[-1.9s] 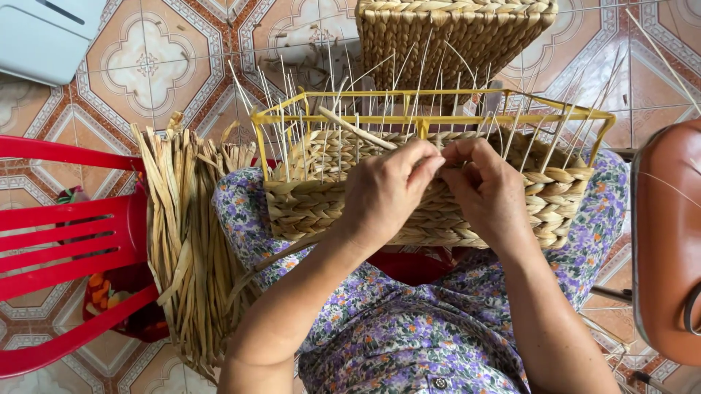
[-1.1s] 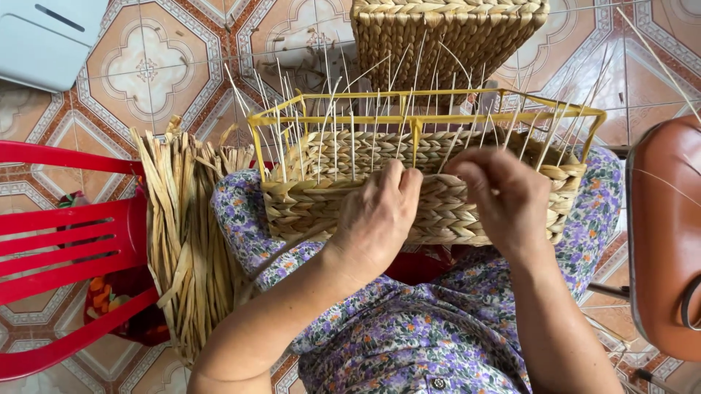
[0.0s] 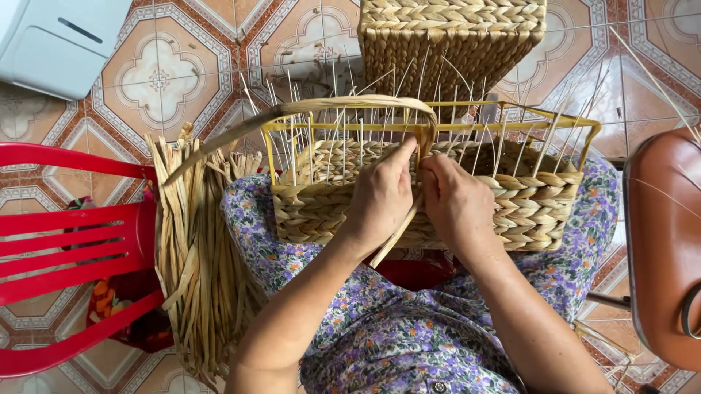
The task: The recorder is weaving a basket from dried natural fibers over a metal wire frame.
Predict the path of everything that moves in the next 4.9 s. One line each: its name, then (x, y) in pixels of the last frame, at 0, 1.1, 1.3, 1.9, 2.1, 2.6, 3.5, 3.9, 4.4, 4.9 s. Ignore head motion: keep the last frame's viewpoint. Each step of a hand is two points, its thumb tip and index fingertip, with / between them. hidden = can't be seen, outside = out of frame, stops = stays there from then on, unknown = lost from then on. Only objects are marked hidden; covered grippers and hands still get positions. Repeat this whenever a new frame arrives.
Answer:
partly woven basket with yellow wire frame: (427, 180) (425, 179) (427, 182) (424, 182) (422, 182) (435, 182) (443, 179) (443, 179) (448, 183) (441, 185)
long tan dried fiber strand: (307, 106) (516, 161) (502, 151) (401, 185) (391, 195) (331, 223) (331, 223) (398, 205) (413, 180) (375, 219)
left hand: (406, 164)/(413, 139) (364, 173)/(369, 173) (382, 185)/(388, 184) (322, 210)/(336, 209) (320, 232)/(340, 224) (261, 223)/(267, 197) (398, 305)/(366, 227) (395, 216)/(396, 209) (418, 187)/(422, 163) (384, 208)/(374, 193)
right hand: (426, 169)/(430, 171) (573, 197)/(574, 193) (573, 196)/(573, 197) (577, 203)/(577, 197) (577, 201)/(580, 195) (587, 192)/(592, 178) (599, 185)/(603, 176) (466, 211)/(458, 187) (441, 191)/(439, 182) (417, 193)/(415, 185)

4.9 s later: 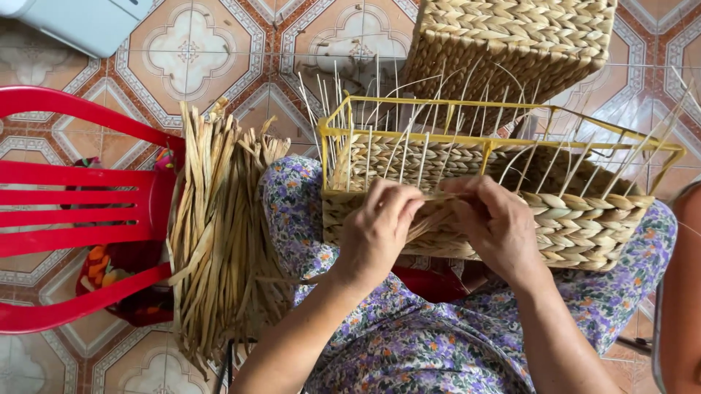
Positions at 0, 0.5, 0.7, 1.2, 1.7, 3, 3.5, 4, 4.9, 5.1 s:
partly woven basket with yellow wire frame: (487, 192) (467, 190) (470, 192) (467, 186) (483, 187) (496, 191) (493, 189) (485, 189) (489, 188) (493, 190)
long tan dried fiber strand: (433, 213) (375, 250) (381, 251) (375, 248) (373, 247) hidden hidden (339, 159) (276, 271) (270, 266)
yellowish dried fiber strand: hidden hidden hidden (180, 166) (84, 223) (302, 206) (289, 202) (285, 206) (315, 242) (310, 242)
left hand: (423, 206)/(416, 190) (248, 173)/(247, 165) (225, 172)/(214, 168) (162, 151)/(160, 141) (197, 210)/(186, 169) (451, 211)/(447, 197) (403, 220)/(408, 196) (432, 184)/(433, 187) (417, 229)/(403, 199) (393, 201)/(399, 192)
right hand: (459, 196)/(459, 188) (503, 201)/(505, 190) (508, 203)/(503, 199) (508, 194)/(504, 193) (488, 195)/(487, 176) (478, 191)/(483, 188) (458, 201)/(463, 182) (455, 188)/(461, 178) (442, 184)/(448, 175) (464, 184)/(463, 175)

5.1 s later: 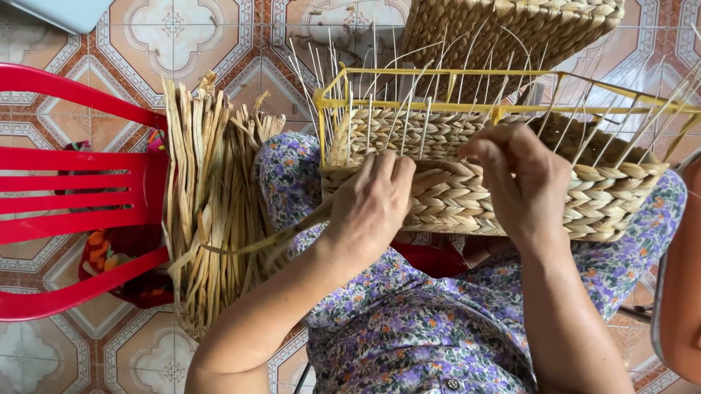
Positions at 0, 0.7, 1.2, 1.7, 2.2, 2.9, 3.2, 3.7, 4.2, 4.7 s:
long tan dried fiber strand: (263, 246) hidden hidden hidden hidden hidden (187, 251) (240, 161) (372, 271) (287, 175)
yellowish dried fiber strand: (307, 222) (317, 182) (341, 168) (345, 181) (377, 172) (268, 181) (341, 177) (235, 204) stops
left hand: (391, 177)/(397, 166) (441, 217)/(427, 188) (405, 157)/(407, 161) (408, 186)/(413, 153) (366, 177)/(365, 165) (369, 201)/(374, 178) (336, 193)/(331, 168) (400, 149)/(412, 137) (392, 189)/(386, 169) (379, 205)/(362, 179)
right hand: (465, 155)/(463, 145) (427, 164)/(433, 147) (432, 158)/(440, 146) (429, 149)/(431, 140) (419, 165)/(425, 154) (453, 153)/(457, 141) (397, 188)/(398, 158) (418, 160)/(421, 149) (407, 156)/(399, 155) (412, 148)/(422, 140)

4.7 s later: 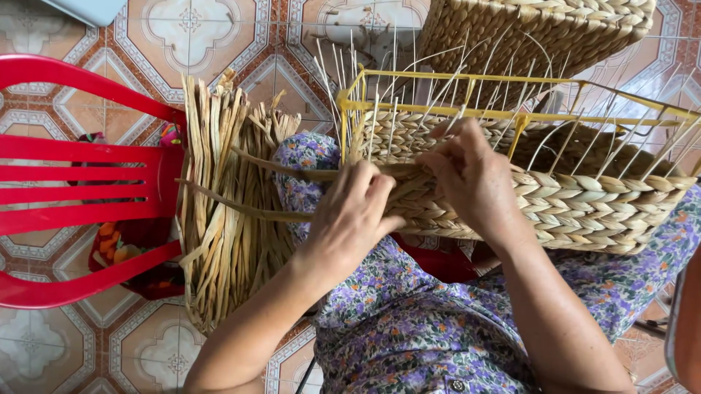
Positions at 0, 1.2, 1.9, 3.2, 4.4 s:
long tan dried fiber strand: (307, 174) hidden (357, 204) hidden hidden
yellowish dried fiber strand: (263, 213) (319, 158) (344, 178) (332, 75) (263, 190)
left hand: (398, 209)/(383, 181) (394, 144)/(402, 144) (337, 186)/(329, 178) (395, 187)/(396, 181) (305, 212)/(299, 195)
right hand: (434, 152)/(445, 144) (424, 157)/(423, 150) (407, 156)/(413, 150) (404, 158)/(400, 154) (368, 174)/(367, 160)

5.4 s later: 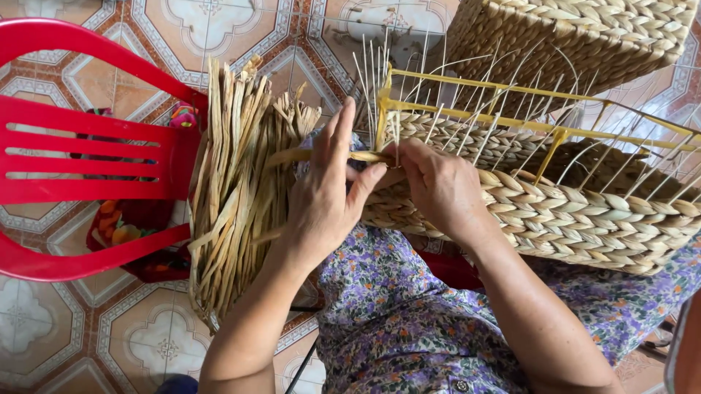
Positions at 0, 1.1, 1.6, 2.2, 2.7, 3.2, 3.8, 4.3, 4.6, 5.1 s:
partly woven basket with yellow wire frame: (539, 180) (535, 181) (537, 184) (539, 186) (540, 187) (539, 184) (543, 177) (601, 189) (538, 238) (546, 264)
yellowish dried fiber strand: (312, 156) (276, 127) (410, 68) (361, 128) (285, 157) (334, 166) (350, 146) (338, 188) (392, 325) (519, 312)
left hand: (379, 170)/(349, 109) (373, 176)/(358, 164) (370, 134)/(381, 119) (337, 156)/(343, 155) (285, 150)/(321, 154) (362, 177)/(358, 158) (351, 152)/(358, 148) (284, 98)/(292, 86) (304, 135)/(309, 78) (394, 251)/(394, 218)
right hand: (402, 158)/(401, 154) (389, 162)/(392, 145) (387, 154)/(391, 142) (460, 174)/(450, 168) (458, 181)/(450, 174) (393, 160)/(389, 142) (363, 159)/(383, 150) (389, 206)/(407, 196) (488, 346)/(538, 320) (679, 330)/(684, 313)

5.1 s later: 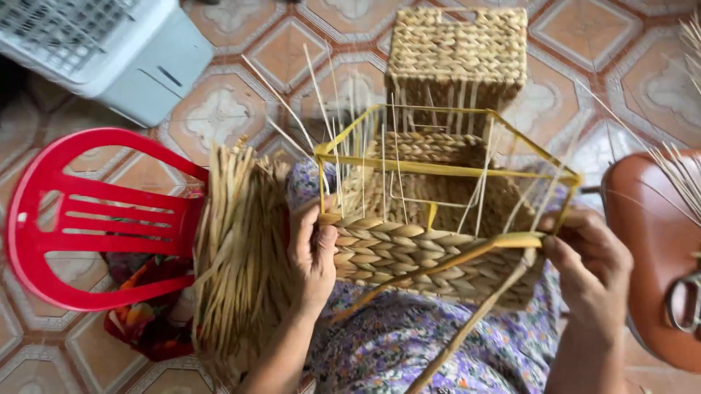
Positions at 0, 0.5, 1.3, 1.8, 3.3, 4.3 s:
partly woven basket with yellow wire frame: (438, 213) (444, 204) stops
yellowish dried fiber strand: (444, 265) (462, 266) (429, 272) (507, 274) (632, 218) (482, 255)
left hand: (332, 225)/(329, 202) (394, 255)/(384, 233) (498, 230)/(522, 224) (548, 265)/(550, 252) (525, 241)/(533, 219) (452, 265)/(458, 250)
right hand: (550, 244)/(549, 231) (569, 252)/(572, 232) (548, 247)/(549, 234) (536, 242)/(546, 229) (532, 247)/(543, 246) (561, 249)/(553, 235)

